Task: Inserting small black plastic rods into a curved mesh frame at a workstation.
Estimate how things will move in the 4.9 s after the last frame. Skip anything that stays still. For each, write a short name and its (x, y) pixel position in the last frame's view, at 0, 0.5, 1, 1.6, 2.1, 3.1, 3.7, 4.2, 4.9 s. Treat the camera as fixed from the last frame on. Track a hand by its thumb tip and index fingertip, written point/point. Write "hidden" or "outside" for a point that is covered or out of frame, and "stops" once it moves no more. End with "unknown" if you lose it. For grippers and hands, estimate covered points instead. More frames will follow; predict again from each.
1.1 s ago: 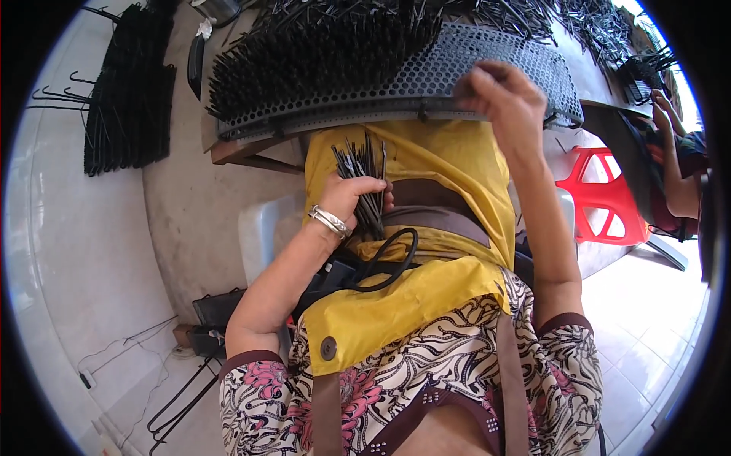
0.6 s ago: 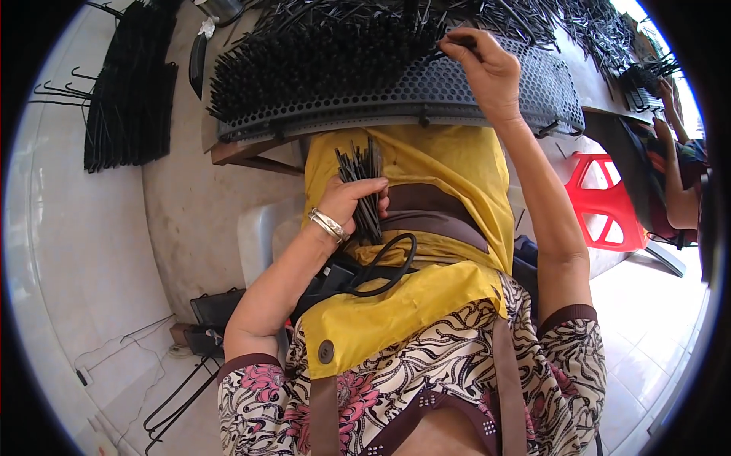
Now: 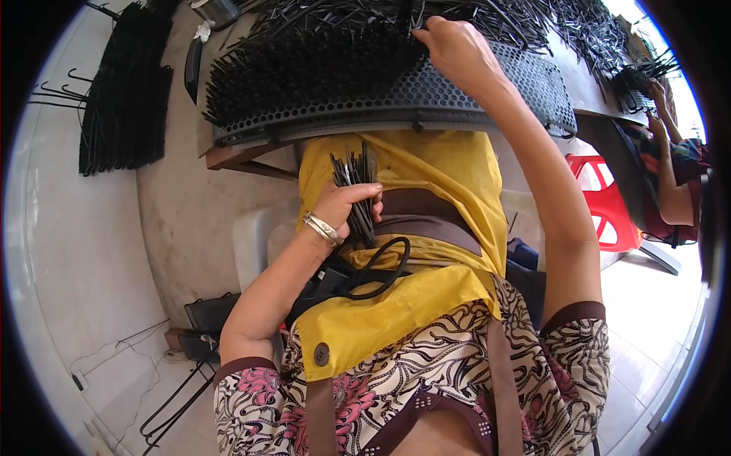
small bunch of black plastic rods: hidden hidden (392, 193) (451, 89) (435, 50) hidden hidden hidden hidden
small bunch of black plastic rods: hidden hidden hidden hidden hidden hidden (399, 179) (412, 175) (445, 57)
left hand: (376, 186)/(377, 191) (379, 188)/(381, 191) (383, 197)/(386, 187) (376, 191)/(378, 186) (373, 192)/(377, 186) (382, 196)/(386, 190) (385, 198)/(386, 187) (384, 193)/(384, 189) (371, 178)/(368, 186)
right hand: (416, 35)/(435, 38) (417, 88)/(429, 92) (396, 177)/(401, 181) (471, 85)/(467, 76) (441, 49)/(441, 40) (399, 160)/(400, 144) (408, 167)/(409, 168) (438, 147)/(434, 145) (469, 45)/(465, 35)

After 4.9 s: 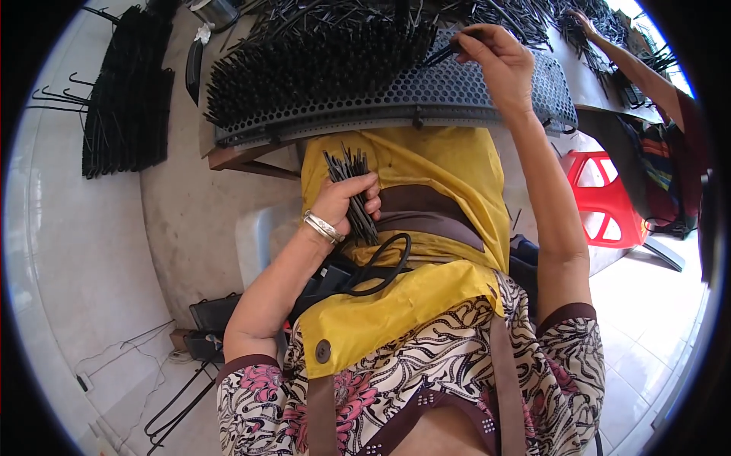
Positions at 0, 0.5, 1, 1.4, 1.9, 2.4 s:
small bunch of black plastic rods: (443, 52) (434, 47) (418, 33) hidden hidden hidden
small bunch of black plastic rods: hidden hidden hidden hidden (395, 182) (438, 127)
left hand: (372, 174)/(369, 183) (372, 177)/(372, 185) (378, 197)/(382, 190) (373, 184)/(374, 177) (383, 198)/(396, 186) (377, 192)/(382, 186)
right hand: (466, 40)/(462, 30) (440, 37)/(441, 30) (425, 36)/(417, 26) (430, 54)/(432, 42) (390, 184)/(387, 186) (465, 100)/(462, 95)

